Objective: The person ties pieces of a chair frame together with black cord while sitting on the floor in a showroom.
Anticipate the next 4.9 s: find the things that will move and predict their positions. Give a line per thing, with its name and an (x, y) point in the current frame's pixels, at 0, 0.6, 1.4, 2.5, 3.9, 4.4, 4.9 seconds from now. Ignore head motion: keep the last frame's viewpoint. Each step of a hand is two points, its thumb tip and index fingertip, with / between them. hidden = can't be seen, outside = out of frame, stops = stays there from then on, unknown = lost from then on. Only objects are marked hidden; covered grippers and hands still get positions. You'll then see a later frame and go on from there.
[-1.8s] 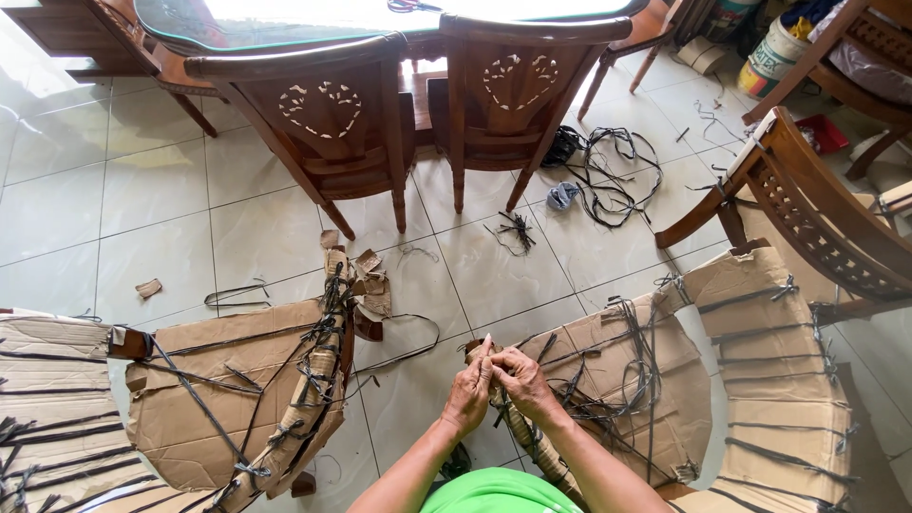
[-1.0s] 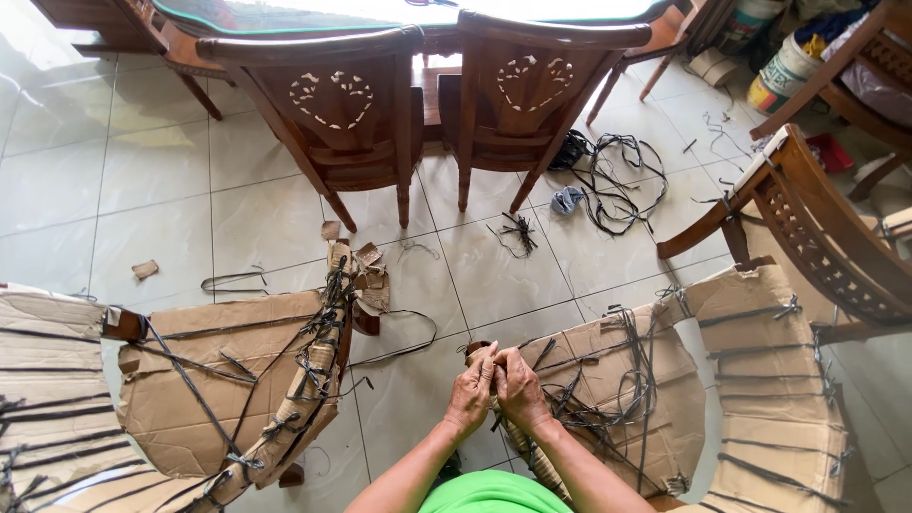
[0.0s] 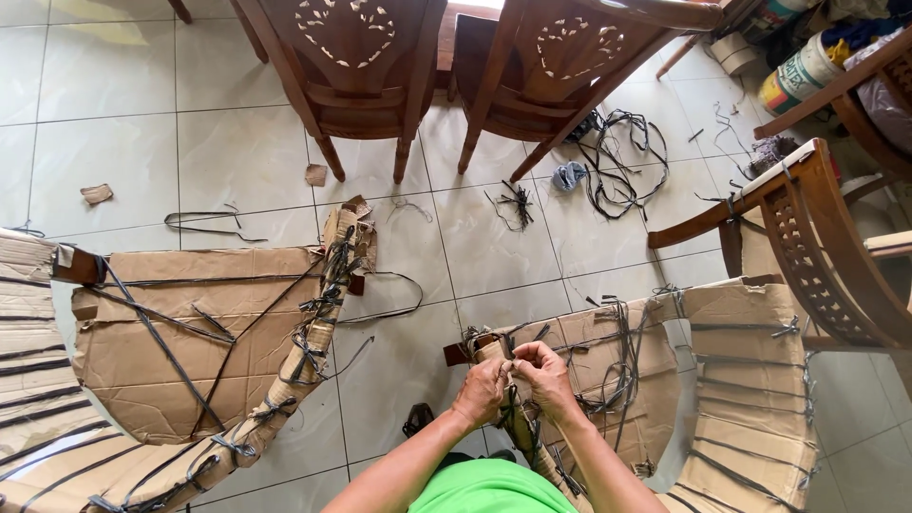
left hand: (508, 366)/(505, 373) (505, 365)/(506, 350) (512, 364)/(508, 365) (500, 348)/(498, 362) (516, 381)/(494, 382) (507, 382)/(503, 392) (499, 373)/(498, 378)
right hand: (515, 363)/(515, 354) (505, 363)/(508, 380) (549, 360)/(544, 372) (515, 376)/(511, 373) (515, 381)/(507, 381) (516, 379)/(511, 380) (534, 377)/(532, 381)

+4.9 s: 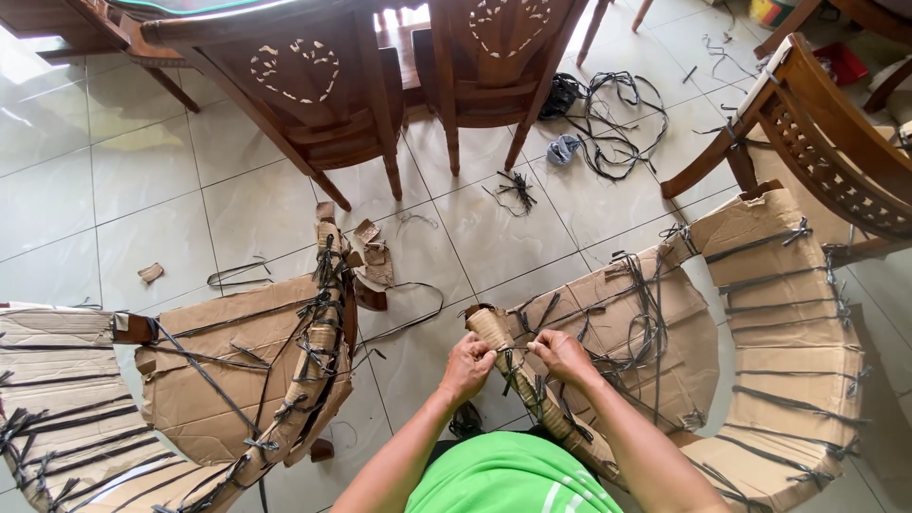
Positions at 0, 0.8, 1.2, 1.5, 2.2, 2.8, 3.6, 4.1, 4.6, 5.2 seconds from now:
left hand: (494, 354)/(495, 360) (514, 359)/(515, 351) (516, 357)/(517, 355) (512, 351)/(512, 348) (500, 356)/(485, 327) (500, 358)/(492, 326) (501, 359)/(503, 333) (509, 370)/(496, 362) (505, 363)/(496, 362) (504, 364)/(497, 355)
right hand: (532, 351)/(532, 356) (522, 351)/(527, 359) (509, 340)/(501, 344) (513, 344)/(514, 346) (502, 349)/(502, 343) (511, 353)/(504, 348) stops

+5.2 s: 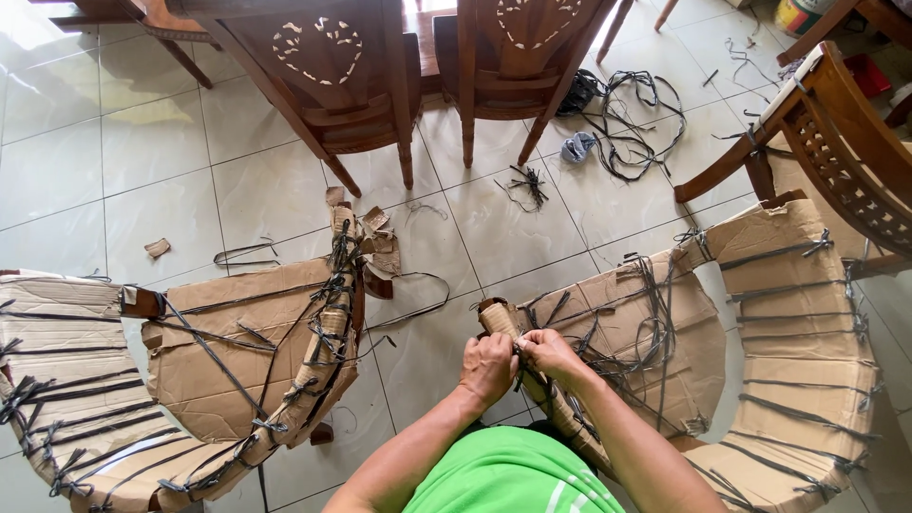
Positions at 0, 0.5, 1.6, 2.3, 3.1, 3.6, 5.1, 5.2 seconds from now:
short black cord tie: (517, 346) (515, 349) (510, 343) (498, 332) stops
long black cord: (624, 356) (624, 356) (624, 356) (624, 356) (581, 347) (616, 330) (676, 404) (685, 426)
left hand: (514, 357)/(507, 348) (511, 356)/(509, 350) (501, 355)/(497, 353) (479, 300)/(451, 287) (463, 286)/(450, 285) (452, 291)/(437, 290) (675, 433)/(691, 389) (663, 426)/(668, 423)
right hand: (519, 343)/(518, 348) (519, 345)/(518, 348) (529, 333)/(529, 326) (547, 359)/(543, 357) (604, 383)/(606, 372) (650, 344)/(642, 337) (720, 384)/(723, 370) (725, 389)/(730, 380)

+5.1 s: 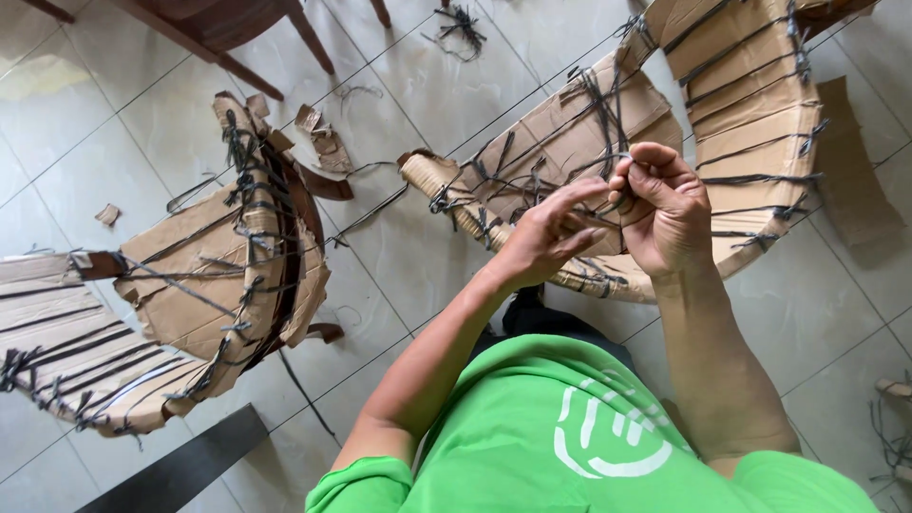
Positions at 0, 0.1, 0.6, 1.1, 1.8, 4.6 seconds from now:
long black cord: (591, 200) (602, 222) (596, 269) (604, 229) (647, 238) (700, 180)
left hand: (603, 232)/(610, 181) (595, 231)/(601, 227) (564, 268)/(569, 259) (570, 225)/(578, 214) (596, 211)/(589, 214) (555, 199)/(554, 196)
right hand: (640, 167)/(642, 149) (646, 169)/(650, 157) (656, 184)/(661, 176) (612, 200)/(611, 185) (595, 201)/(595, 200) outside

